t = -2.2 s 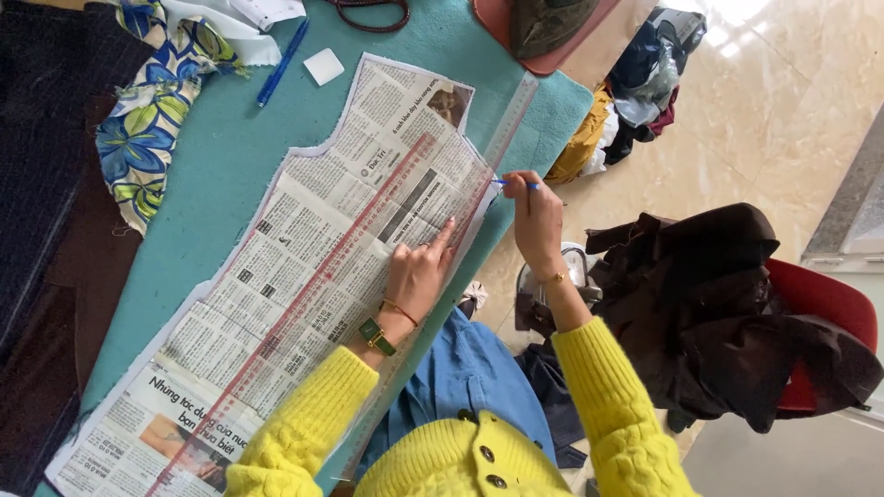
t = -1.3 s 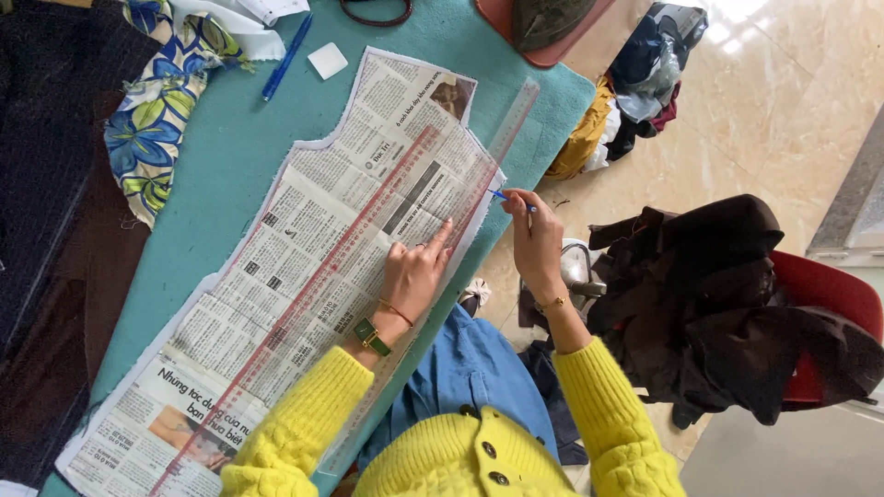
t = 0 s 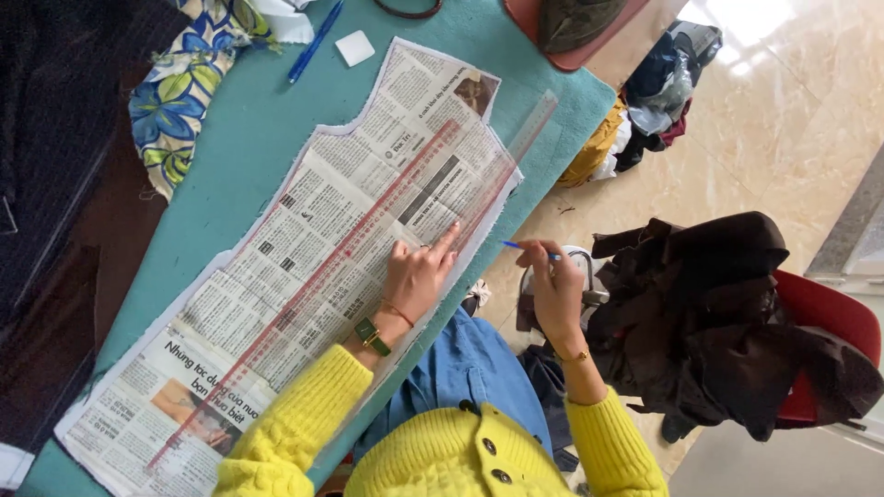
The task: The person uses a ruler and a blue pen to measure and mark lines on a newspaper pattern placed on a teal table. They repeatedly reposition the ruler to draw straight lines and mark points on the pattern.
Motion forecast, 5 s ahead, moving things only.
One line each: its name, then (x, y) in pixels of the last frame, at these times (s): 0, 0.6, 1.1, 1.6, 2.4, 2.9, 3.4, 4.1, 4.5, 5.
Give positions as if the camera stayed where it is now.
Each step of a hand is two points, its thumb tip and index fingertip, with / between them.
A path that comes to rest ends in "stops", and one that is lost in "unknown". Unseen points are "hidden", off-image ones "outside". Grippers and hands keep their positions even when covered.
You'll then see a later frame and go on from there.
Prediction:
clear ruler with red markings: (442, 268) (433, 281) (433, 282) (430, 282) (403, 331) (395, 331) (399, 323) (404, 321) (394, 329) (381, 352)
blue pen: (529, 250) (506, 239) (477, 272) (468, 287) (514, 394) (475, 303) (459, 297) (455, 298) (426, 372) (431, 337)
left hand: (455, 257)/(462, 222) (447, 272)/(452, 238) (446, 272)/(453, 238) (444, 272)/(450, 239) (417, 308)/(424, 277) (415, 308)/(423, 276) (420, 304)/(427, 272) (419, 303)/(426, 273) (410, 310)/(418, 278) (387, 346)/(394, 313)
right hand: (538, 245)/(518, 244) (509, 241)/(498, 232) (468, 275)/(463, 266) (458, 285)/(455, 280) (522, 397)/(510, 394) (490, 311)/(477, 295) (467, 305)/(459, 289) (466, 299)/(454, 291) (440, 374)/(424, 368) (443, 343)/(432, 327)

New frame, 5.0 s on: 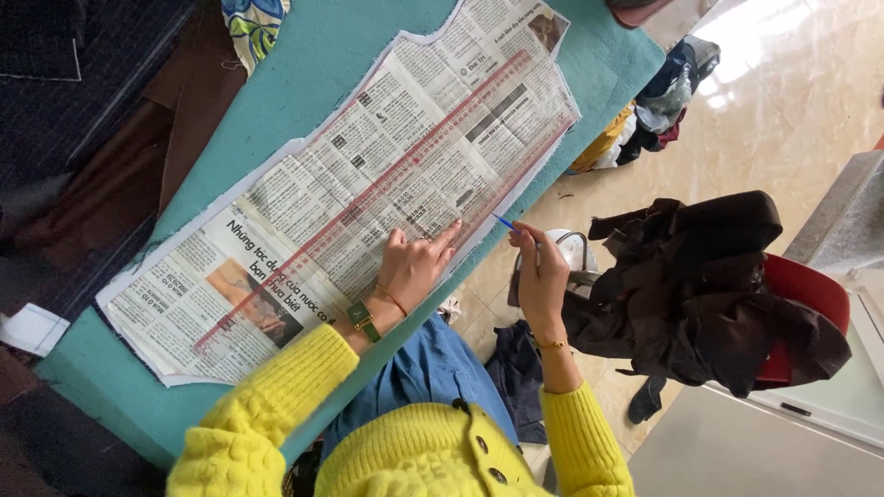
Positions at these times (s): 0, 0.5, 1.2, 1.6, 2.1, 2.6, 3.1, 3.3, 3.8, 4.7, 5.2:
clear ruler with red markings: (445, 258) (444, 257) (437, 273) (435, 275) (434, 274) (427, 277) (415, 286) stops
blue pen: (515, 231) (512, 228) (502, 258) (490, 252) (476, 266) (469, 280) (472, 269) (469, 269) (462, 272) (456, 279) (451, 281)
left hand: (451, 253)/(462, 221) (450, 251)/(460, 220) (435, 264)/(447, 232) (435, 268)/(449, 237) (436, 267)/(450, 234) (430, 267)/(443, 237) (419, 282)/(432, 248) (418, 282)/(431, 248) (418, 283)/(432, 249) (411, 288)/(423, 254) (411, 288)/(424, 255)
right hand: (528, 235)/(515, 223) (517, 232)/(506, 219) (517, 263)/(501, 253) (501, 259)/(490, 247) (479, 270)/(470, 263) (486, 283)/(472, 279) (484, 272)/(471, 264) (477, 272)/(465, 265) (468, 275)/(461, 269) (461, 281)/(453, 275) (453, 282)/(450, 280)

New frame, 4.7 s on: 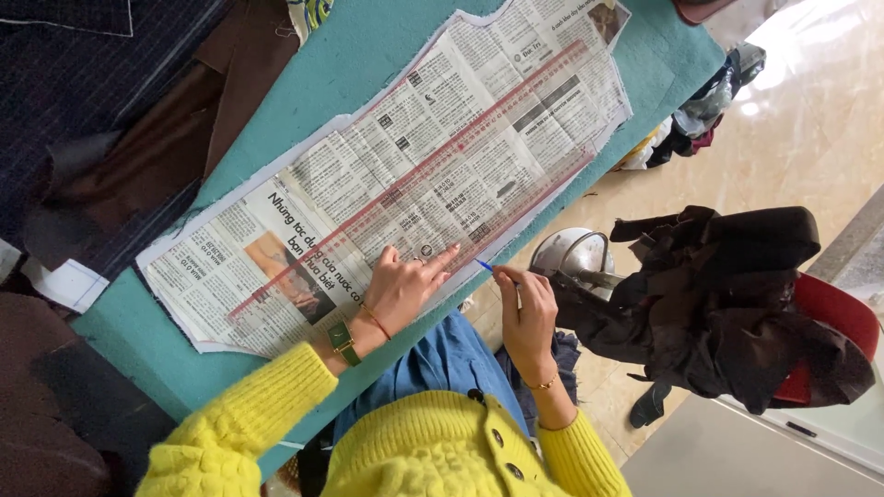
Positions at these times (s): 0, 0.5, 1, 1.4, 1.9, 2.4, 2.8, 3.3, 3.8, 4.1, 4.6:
clear ruler with red markings: (445, 279) (446, 278) (444, 280) (436, 273) (477, 233) (517, 254) (525, 246) (521, 171) (535, 143) (536, 141) (540, 136)
blue pen: (497, 273) (491, 275) (472, 315) (510, 316) (546, 297) (616, 271) (627, 229) (644, 168) (687, 77) (668, 51) (659, 53)
left hand: (445, 278)/(461, 244) (444, 277)/(461, 245) (445, 277)/(461, 243) (437, 284)/(444, 249) (453, 270)/(453, 258) (508, 280)/(508, 257) (524, 258)/(526, 225) (534, 171)/(545, 138) (549, 138)/(559, 111) (597, 70)/(608, 57) (595, 70)/(617, 54)
right hand: (503, 276)/(494, 269) (492, 275)/(489, 274) (486, 315)/(473, 317) (535, 320)/(515, 312) (572, 304)/(543, 292) (604, 267)/(586, 257) (612, 216)/(602, 199) (634, 160)/(630, 143) (752, 48)/(688, 51) (658, 40)/(656, 48) (650, 42)/(650, 50)

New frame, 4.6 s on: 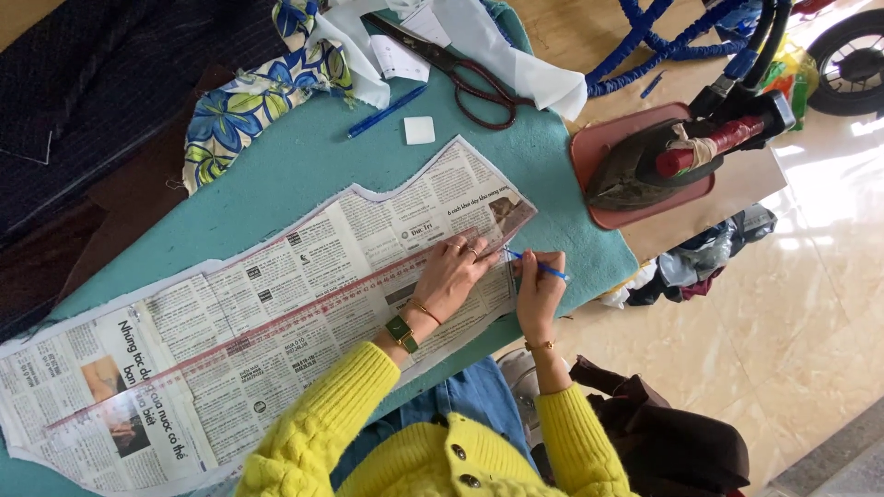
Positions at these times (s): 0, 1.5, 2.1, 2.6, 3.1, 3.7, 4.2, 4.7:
clear ruler with red markings: (403, 316) (349, 357) (317, 396) (312, 401) (312, 405) (327, 395) (332, 393) (335, 390)
blue pen: (537, 265) (331, 394) (314, 414) (309, 423) (316, 420) (330, 445) (332, 440) (336, 427)
left hand: (474, 264)/(497, 255) (251, 475)/(231, 455) (215, 485)/(200, 475) (218, 486)/(200, 478) (213, 492)/(198, 477) (249, 445)/(248, 441) stops
right hand: (530, 252)/(530, 259) (305, 418)/(306, 399) (290, 429)/(295, 420) (285, 435)/(290, 425) (294, 433)/(293, 422) (321, 442)/(314, 438) (315, 441)/(318, 437) (319, 429)/(323, 424)

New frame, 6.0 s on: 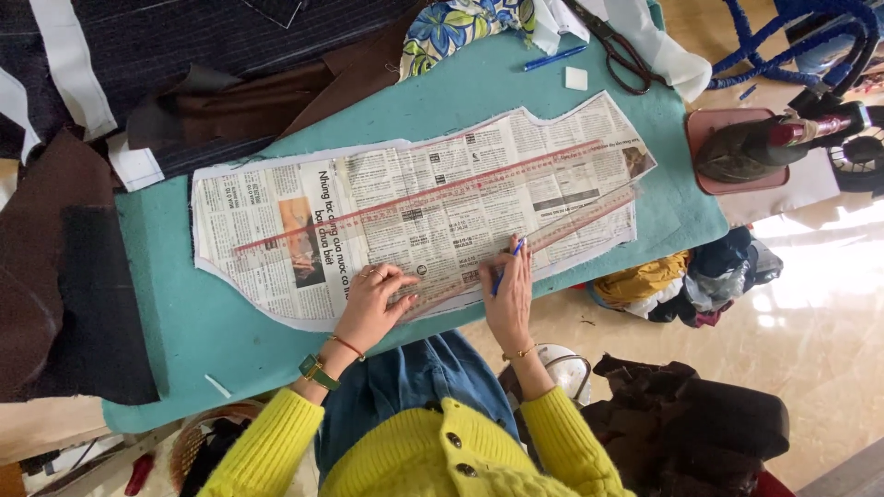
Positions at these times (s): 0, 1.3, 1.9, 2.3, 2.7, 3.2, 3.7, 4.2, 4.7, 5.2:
blue pen: (507, 266) (514, 259) (515, 261) (516, 265) (478, 290) (484, 314) (464, 311) (441, 322) (429, 334) (464, 283)
right hand: (476, 268)/(492, 263) (483, 262)/(497, 260) (487, 263)/(500, 260) (494, 262)/(502, 258) (456, 290)/(464, 289) (478, 305)/(469, 307) (454, 304)/(455, 309) (423, 315)/(427, 318) (406, 328)/(409, 331) (439, 302)/(444, 285)

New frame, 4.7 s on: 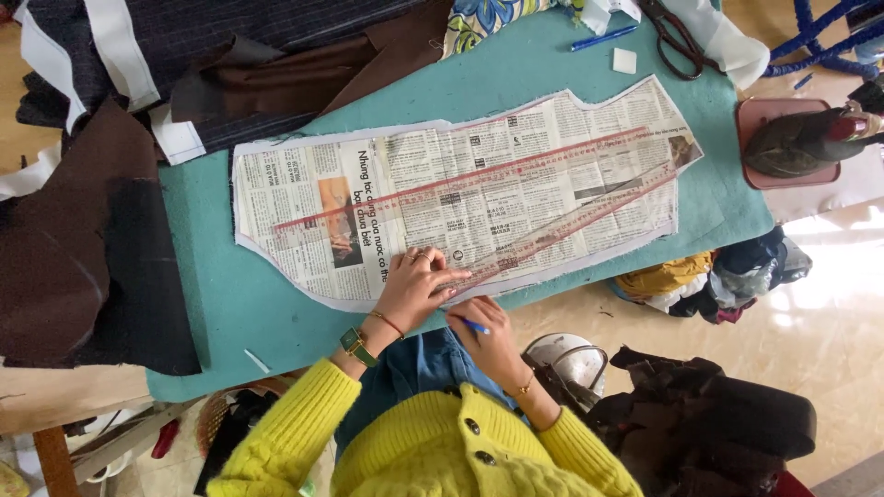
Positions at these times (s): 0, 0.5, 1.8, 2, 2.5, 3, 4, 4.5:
clear ruler with red markings: (552, 232) (555, 233) (559, 206) (561, 208) (564, 217) stops
blue pen: (467, 322) (506, 273) (559, 197) (542, 186) (502, 155) (467, 108) (471, 107) (483, 105)
left hand: (453, 292)/(463, 277) (449, 285)/(453, 266) (452, 258)/(438, 234) (451, 238)/(431, 207) (447, 182)/(428, 149) (456, 166)/(434, 136) (465, 166)/(445, 136) (494, 159)/(466, 134)
right hand: (444, 315)/(447, 318) (478, 290)/(486, 273) (540, 218)/(541, 202) (536, 190)/(522, 180) (500, 155)/(494, 150) (465, 105)/(456, 109) (467, 108)/(465, 111) (481, 106)/(478, 106)

